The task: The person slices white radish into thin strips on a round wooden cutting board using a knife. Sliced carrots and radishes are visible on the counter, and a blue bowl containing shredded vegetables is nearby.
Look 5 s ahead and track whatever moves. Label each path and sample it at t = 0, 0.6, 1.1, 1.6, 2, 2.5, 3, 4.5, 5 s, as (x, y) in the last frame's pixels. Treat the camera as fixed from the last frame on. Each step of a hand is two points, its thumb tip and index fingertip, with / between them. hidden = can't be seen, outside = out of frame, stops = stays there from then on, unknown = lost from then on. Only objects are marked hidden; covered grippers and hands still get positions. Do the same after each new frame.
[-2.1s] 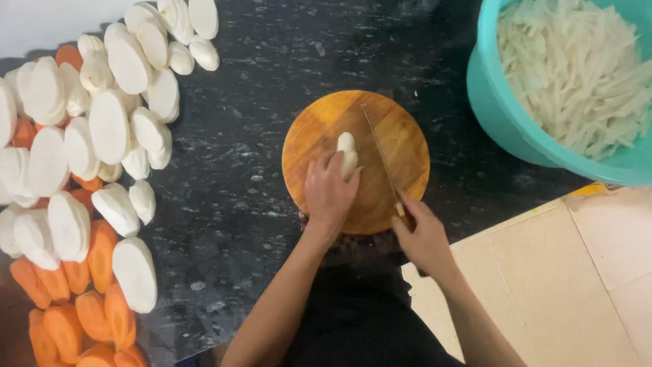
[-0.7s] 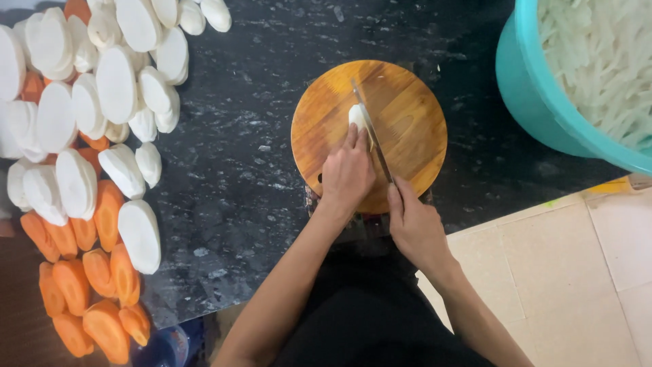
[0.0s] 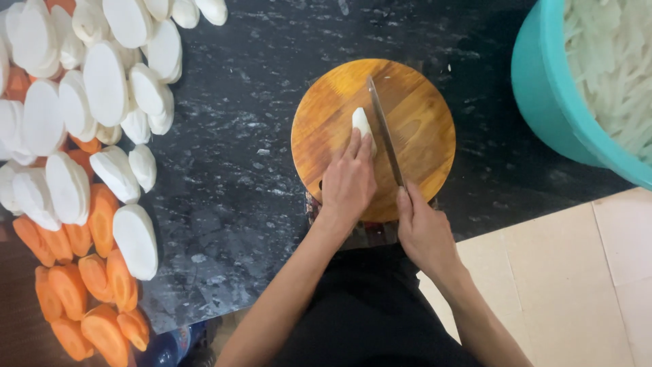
kitchen knife: (389, 146) (376, 146) (377, 150) (384, 153) (376, 153) (375, 149) (369, 150) (372, 158) (377, 153)
left hand: (367, 163)/(367, 134) (365, 168)/(366, 134) (368, 155)/(366, 133) (362, 170)/(362, 139) (363, 163)/(361, 136) (361, 176)/(362, 138) (361, 176)/(361, 138) (362, 173)/(362, 142) (361, 169)/(360, 146)
right hand: (398, 191)/(398, 181) (385, 188)/(385, 176) (392, 196)/(389, 182) (398, 200)/(398, 188) (388, 203)/(387, 191) (392, 200)/(390, 185) (379, 194)/(376, 180) (388, 206)/(385, 190) (389, 201)/(388, 186)

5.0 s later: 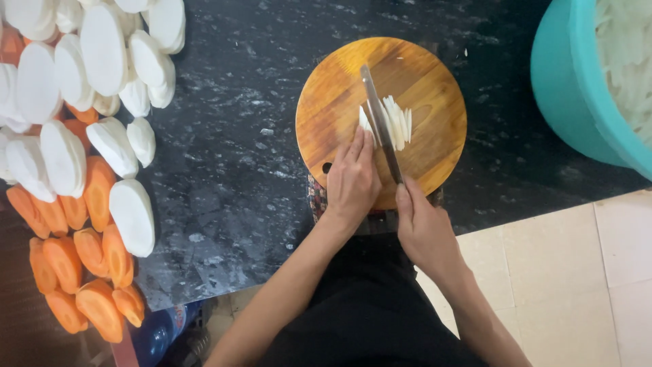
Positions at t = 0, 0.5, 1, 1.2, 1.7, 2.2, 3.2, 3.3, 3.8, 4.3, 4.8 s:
kitchen knife: (386, 139) (381, 147) (375, 137) (376, 138) (396, 136) (381, 149) (381, 147) (380, 147) (377, 151) (378, 153) (378, 161)
small stack of white radish slices: (366, 122) (365, 123) (364, 126) (367, 131) (367, 133) (366, 134) stops
left hand: (368, 156)/(369, 131) (370, 153)/(368, 131) (369, 155)/(368, 132) (368, 147)/(368, 131) (362, 142)/(363, 133) stops
right hand: (396, 188)/(395, 174) (396, 200)/(392, 183) (386, 187)/(381, 176) (388, 186)/(381, 176) (403, 184)/(401, 174) (394, 200)/(392, 184) (394, 198)/(391, 183) (392, 200)/(388, 183) (392, 203)/(388, 183) (394, 209)/(390, 190) (392, 216)/(388, 196)

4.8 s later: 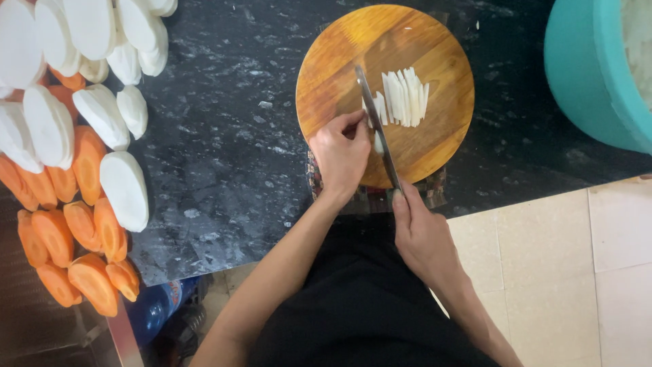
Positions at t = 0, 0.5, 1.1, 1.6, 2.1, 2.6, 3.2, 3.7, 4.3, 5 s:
kitchen knife: (381, 138) (384, 128) (383, 115) (369, 125) (362, 124) (360, 121) (356, 118) (355, 118) (379, 129) (395, 121)
small stack of white radish slices: (367, 113) (367, 112) (366, 114) (343, 109) (346, 108) (348, 108) (348, 107) (348, 109) hidden hidden
left hand: (365, 119)/(365, 111) (366, 117)/(366, 112) (348, 117)/(350, 104) (345, 117)/(344, 110) (345, 119)/(348, 113) (345, 122)/(350, 112) (351, 121)/(354, 113) (349, 119)/(353, 114) (252, 18)/(260, 25) outside
right hand: (395, 195)/(390, 175) (395, 176)/(391, 163) (395, 171)/(385, 159) (388, 175)/(382, 165) (377, 174)/(373, 159) (375, 170)/(372, 156) (372, 170)/(371, 155) (368, 168)/(369, 152) (398, 180)/(393, 171) (414, 169)/(407, 160)

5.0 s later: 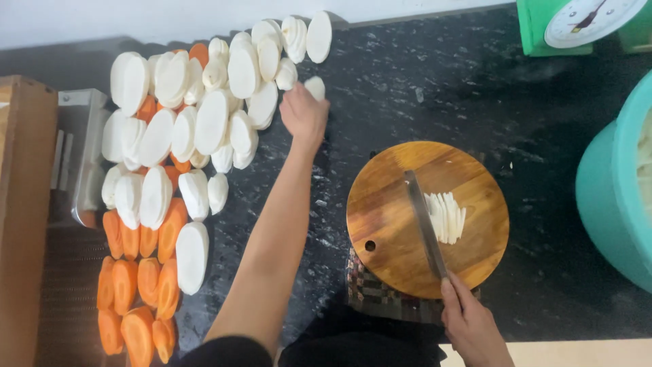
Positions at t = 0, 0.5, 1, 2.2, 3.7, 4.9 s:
kitchen knife: (429, 236) (453, 236) (450, 230) (441, 238) (438, 233) (429, 235)
small stack of white radish slices: (315, 89) (334, 166) (429, 221) (425, 220) (425, 217) (419, 217)
pile of thin radish strips: (445, 217) (466, 214) (471, 212) stops
left hand: (320, 101)/(307, 95) (335, 175)/(315, 164) (428, 239)/(419, 210) (419, 248)/(425, 216) (416, 252)/(419, 215) (416, 259)/(418, 217)
right hand: (444, 286)/(438, 274) (468, 284)/(461, 273) (451, 278)/(454, 267) (450, 289)/(449, 270) (447, 285)/(445, 267) (438, 283)/(437, 264)

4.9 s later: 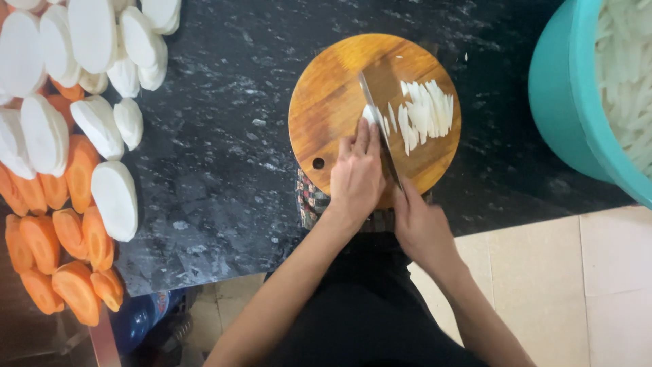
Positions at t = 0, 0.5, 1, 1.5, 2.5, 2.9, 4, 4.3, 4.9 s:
kitchen knife: (383, 141) (386, 144) (386, 138) (388, 155) (381, 148) (381, 145) (380, 149) (381, 152) (380, 157)
small stack of white radish slices: (371, 121) (371, 123) (369, 123) (370, 124) (369, 127) (366, 128) stops
left hand: (372, 170)/(371, 125) (368, 168)/(372, 129) (368, 178)/(370, 130) (367, 169)/(373, 131) (368, 160)/(372, 135) (368, 156)/(372, 136) stops
right hand: (393, 189)/(392, 172) (396, 197)/(395, 180) (400, 184)/(395, 169) (403, 207)/(400, 193) (395, 200)/(392, 181) (394, 201)/(391, 179) (394, 205)/(391, 184) (393, 205)/(389, 183) (391, 211)/(388, 189)

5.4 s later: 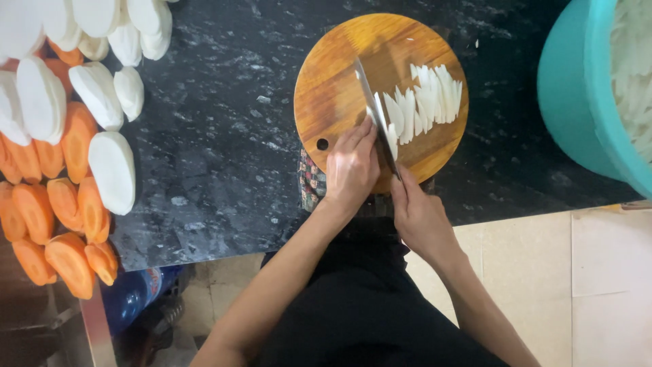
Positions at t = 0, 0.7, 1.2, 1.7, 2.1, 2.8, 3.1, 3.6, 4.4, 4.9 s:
kitchen knife: (381, 129) (378, 140) (401, 136) (399, 146) (402, 133) (396, 120) (392, 126) (389, 135) (381, 113) (384, 131)
long oval white radish slices: hidden outside outside outside outside (382, 118) (378, 126) (371, 130) (369, 122) (371, 123)
left hand: (371, 139)/(376, 124) (312, 94)/(315, 88) outside outside outside (375, 115)/(358, 81) (370, 119)/(362, 93) (368, 124)/(369, 100) (363, 142)/(370, 103) (363, 134)/(370, 103)
right hand: (391, 180)/(389, 163) (402, 190)/(395, 177) (412, 184)/(409, 170) (412, 189)/(408, 180) (417, 185)/(414, 169) (402, 168)/(403, 162) (392, 179)/(396, 165) (389, 185)/(393, 170) (387, 169)/(389, 156) (389, 185)/(393, 168)

